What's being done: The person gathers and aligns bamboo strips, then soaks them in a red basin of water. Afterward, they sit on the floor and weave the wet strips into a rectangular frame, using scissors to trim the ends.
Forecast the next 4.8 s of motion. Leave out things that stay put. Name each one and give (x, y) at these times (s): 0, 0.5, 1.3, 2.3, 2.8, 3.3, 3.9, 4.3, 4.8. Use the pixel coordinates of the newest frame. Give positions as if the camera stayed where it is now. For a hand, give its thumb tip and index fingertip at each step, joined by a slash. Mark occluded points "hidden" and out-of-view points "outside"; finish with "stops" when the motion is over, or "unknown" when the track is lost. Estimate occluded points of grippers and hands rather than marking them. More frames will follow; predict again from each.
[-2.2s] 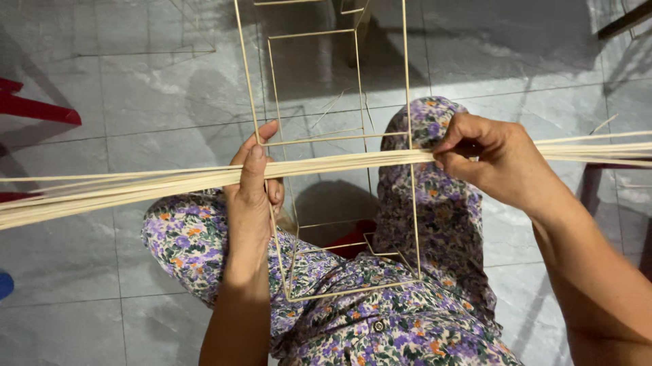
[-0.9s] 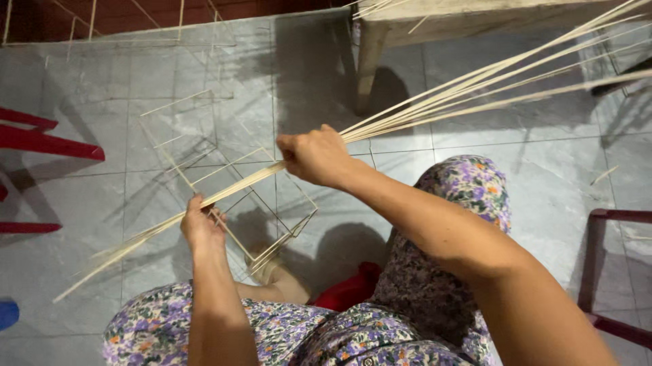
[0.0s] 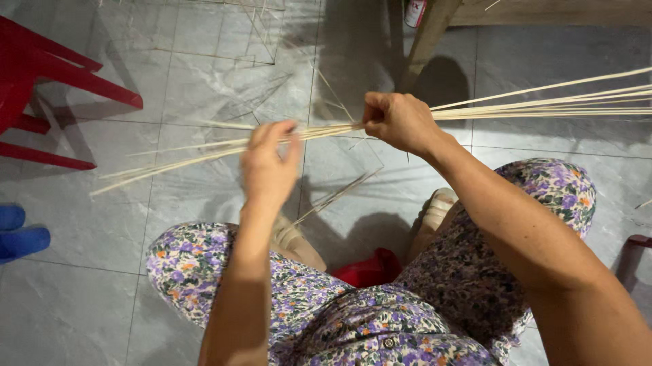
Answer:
bundle of long bamboo strips: (351, 128) (357, 136) (401, 135) (413, 168) (417, 164) (402, 162) (395, 156) (361, 111) (344, 119)
black scissors: hidden hidden outside outside outside outside outside (643, 95) (365, 180)
left hand: (297, 139)/(291, 127) (362, 137)/(362, 131) (399, 135)/(397, 136) (410, 168)/(404, 172) (415, 164)/(408, 169) (415, 158)/(410, 162) (398, 152)/(393, 157) (366, 108)/(363, 114) (341, 117)/(339, 123)
right hand: (368, 128)/(372, 123) (373, 136)/(373, 129) (408, 135)/(411, 127) outside outside outside outside (616, 117)/(608, 102) (376, 191)/(377, 172)

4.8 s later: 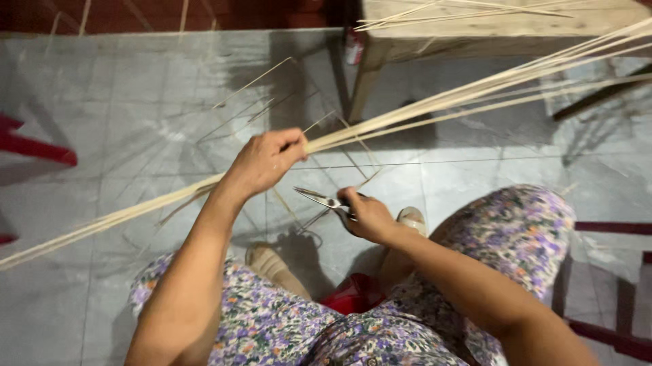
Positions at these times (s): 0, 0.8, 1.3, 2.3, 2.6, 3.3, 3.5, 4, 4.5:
bundle of long bamboo strips: (306, 148) (306, 159) (316, 169) (340, 203) (328, 211) (302, 198) (302, 202) (298, 214) (294, 224)
black scissors: (334, 204) (322, 202) (340, 195) (378, 206) (372, 208) (357, 198) (356, 199) (357, 200) (357, 213)
left hand: (303, 147)/(302, 153) (311, 157)/(310, 163) (328, 165)/(328, 170) (366, 194)/(365, 197) (358, 197)/(357, 203) (331, 180)/(331, 183) (333, 181)/(333, 183) (339, 189)/(337, 190) (338, 203)/(337, 209)
right hand: (343, 214)/(342, 196) (326, 224)/(331, 206) (336, 213)/(337, 200) (367, 210)/(370, 215) (361, 212)/(364, 218) (343, 205)/(341, 204) (344, 208)/(345, 205) (347, 205)/(346, 208) (344, 219)/(348, 224)

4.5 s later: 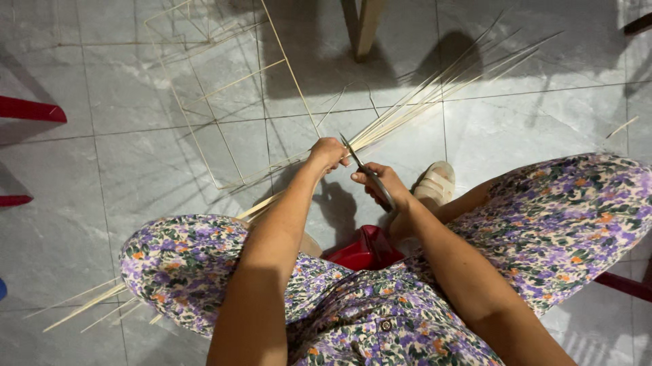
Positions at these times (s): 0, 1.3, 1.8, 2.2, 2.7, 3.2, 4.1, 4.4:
bundle of long bamboo strips: (301, 178) (289, 193) (285, 196) (279, 202) (271, 206) (267, 210) (260, 202) (279, 180)
black scissors: (366, 172) (365, 173) (366, 172) (365, 171) (365, 172) (364, 170) (375, 156) (460, 107)
left hand: (348, 152)/(347, 160) (347, 154)/(346, 156) (349, 155)/(348, 157) (347, 156)/(346, 158) (347, 157)/(346, 160) (346, 156)/(346, 158) (364, 109)/(365, 117) (331, 23)/(340, 46)
right hand: (353, 175)/(358, 178) (352, 170)/(360, 180) (351, 173)/(361, 181) (351, 172)/(362, 183) (352, 172)/(360, 180) (351, 174)/(359, 180) (357, 159)/(369, 151) (422, 109)/(445, 81)

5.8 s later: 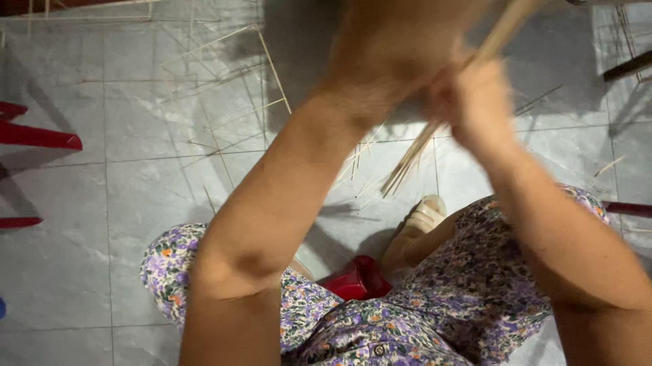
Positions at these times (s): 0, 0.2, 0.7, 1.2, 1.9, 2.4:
bundle of long bamboo strips: (479, 66) (550, 77) (575, 79) (580, 84) (586, 67) (568, 94)
bunch of short bamboo offcuts: (365, 163) (365, 163) (365, 163) (365, 163) (447, 124) (361, 185)
left hand: outside (355, 43)/(367, 39) (351, 142)/(326, 120) (412, 194)/(383, 158) (374, 190)/(372, 186) (332, 200)/(331, 198)
right hand: (450, 47)/(440, 79) outside/(596, 30) outside/(624, 34) outside/(639, 39) outside/(633, 20) outside/(644, 18)

